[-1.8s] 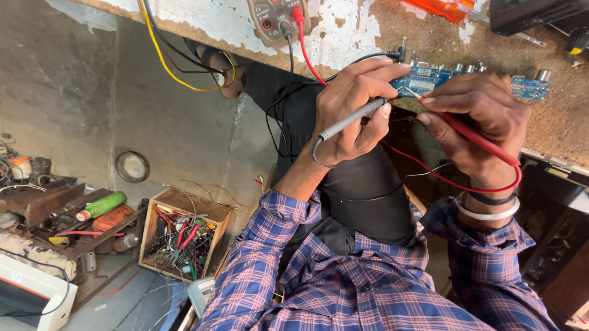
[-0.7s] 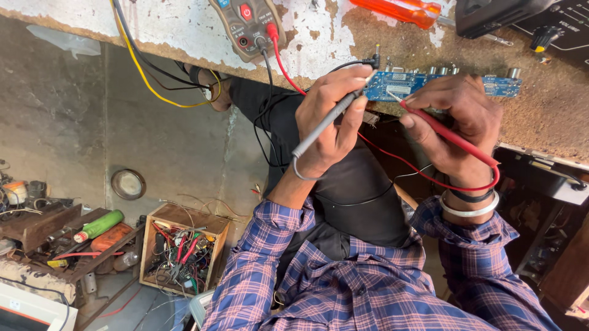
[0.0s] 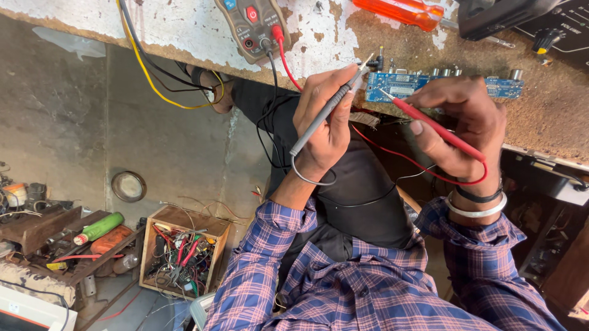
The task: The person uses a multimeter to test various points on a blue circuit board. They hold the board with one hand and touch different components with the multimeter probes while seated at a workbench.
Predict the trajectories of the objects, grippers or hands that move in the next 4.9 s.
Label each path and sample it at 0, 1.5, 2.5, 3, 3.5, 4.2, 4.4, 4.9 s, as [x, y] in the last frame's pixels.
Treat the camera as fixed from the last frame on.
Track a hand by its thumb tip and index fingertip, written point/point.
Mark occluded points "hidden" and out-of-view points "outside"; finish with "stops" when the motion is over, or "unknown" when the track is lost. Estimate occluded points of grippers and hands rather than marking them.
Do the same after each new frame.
red multimeter probe: [431, 124] [425, 120] [437, 124] [424, 137] [431, 126] [416, 120] [439, 113] [432, 96]
grey multimeter probe: [327, 110] [332, 114] [373, 99] [362, 108] [373, 96] [357, 94] [353, 109] [316, 113]
blue circuit board: [442, 83] [442, 83] [440, 92] [428, 87] [437, 81] [431, 75] [426, 69] [426, 69]
black DC power plug with cable: [376, 63] [376, 63] [377, 69] [382, 72] [397, 61] [389, 47] [388, 52] [347, 56]
left hand: [349, 90]/[349, 69] [357, 92]/[354, 74] [356, 79]/[373, 57] [372, 81]/[377, 67] [395, 66]/[390, 53] [388, 53]/[377, 45] [387, 64]/[378, 51] [348, 66]/[336, 57]
right hand: [417, 123]/[429, 106] [403, 122]/[422, 119] [405, 117]/[430, 80] [398, 110]/[402, 76] [405, 108]/[416, 72] [392, 108]/[405, 70] [407, 103]/[427, 55] [437, 94]/[436, 60]

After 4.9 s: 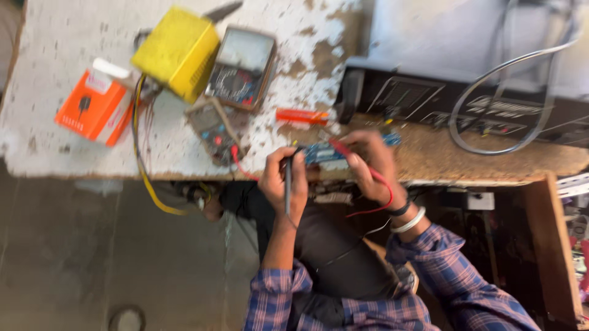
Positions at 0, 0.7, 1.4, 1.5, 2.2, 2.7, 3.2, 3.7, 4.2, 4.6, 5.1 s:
red multimeter probe: [352, 158] [343, 168] [344, 167] [347, 164] [364, 173] [361, 172] [362, 171] [363, 164] [363, 167] stops
grey multimeter probe: [288, 184] [284, 177] [290, 178] [291, 180] [307, 185] [303, 189] stops
black DC power plug with cable: [299, 149] [294, 144] [300, 145] [301, 147] [321, 150] [316, 149] [315, 148] [315, 144] [314, 147] stops
left hand: [299, 153]/[292, 150] [293, 151]/[288, 148] [301, 154]/[293, 149] [300, 154]/[294, 149] [317, 159]/[314, 153] [316, 168]/[305, 160] [324, 170]/[315, 162] stops
right hand: [350, 155]/[347, 140] [341, 166]/[349, 162] [341, 165]/[348, 162] [341, 163]/[347, 159] [338, 168]/[331, 147] [341, 166]/[334, 140] [338, 164]/[343, 137] [339, 162]/[350, 133] [337, 164]/[348, 136] [337, 164]/[349, 138] [333, 164]/[344, 142]

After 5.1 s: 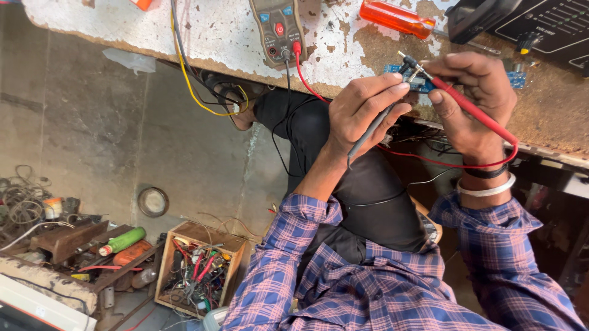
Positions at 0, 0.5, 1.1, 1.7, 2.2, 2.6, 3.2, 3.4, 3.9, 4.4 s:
red multimeter probe: [467, 106] [466, 111] [445, 118] [441, 95] [429, 98] [426, 108] [426, 108] [425, 102] [420, 98] [420, 100]
grey multimeter probe: [377, 121] [371, 113] [363, 108] [353, 101] [357, 100] [364, 101] [368, 103] [368, 101] stops
blue circuit board: [454, 80] [454, 80] [454, 80] [454, 80] [450, 87] [450, 87] [450, 86] [451, 86] [451, 89] [452, 96]
black DC power plug with cable: [408, 63] [400, 72] [390, 67] [373, 58] [373, 62] [389, 70] [393, 70] [393, 71] stops
left hand: [411, 104]/[404, 86] [401, 89]/[384, 63] [388, 77]/[376, 61] [371, 69]/[362, 59] [370, 71]/[367, 58] [375, 78]/[382, 60] [374, 83]/[385, 61] [371, 88]/[384, 62] [373, 88]/[386, 61] [376, 90]/[388, 64]
right hand: [429, 93]/[455, 60] [425, 108]/[433, 81] [412, 107]/[409, 87] [413, 87]/[429, 62] [398, 106]/[419, 74] [396, 106]/[417, 91] [394, 107]/[416, 90] [396, 106]/[416, 85] [397, 109]/[413, 75] [399, 110]/[412, 70]

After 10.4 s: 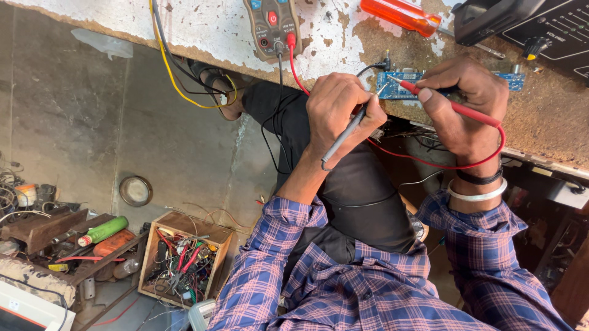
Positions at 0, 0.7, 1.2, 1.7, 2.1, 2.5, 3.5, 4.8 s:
grey multimeter probe: [349, 130] [346, 126] [347, 123] [356, 114] [356, 99] [345, 104] stops
left hand: [378, 97]/[365, 102] [376, 97]/[366, 97] [377, 92]/[367, 92] [390, 94]/[373, 83] [376, 86]/[359, 75] [363, 91]/[348, 82] [365, 93]/[355, 81] [374, 87]/[364, 84]
right hand: [424, 89]/[429, 85] [429, 87]/[433, 89] [425, 92]/[433, 94] stops

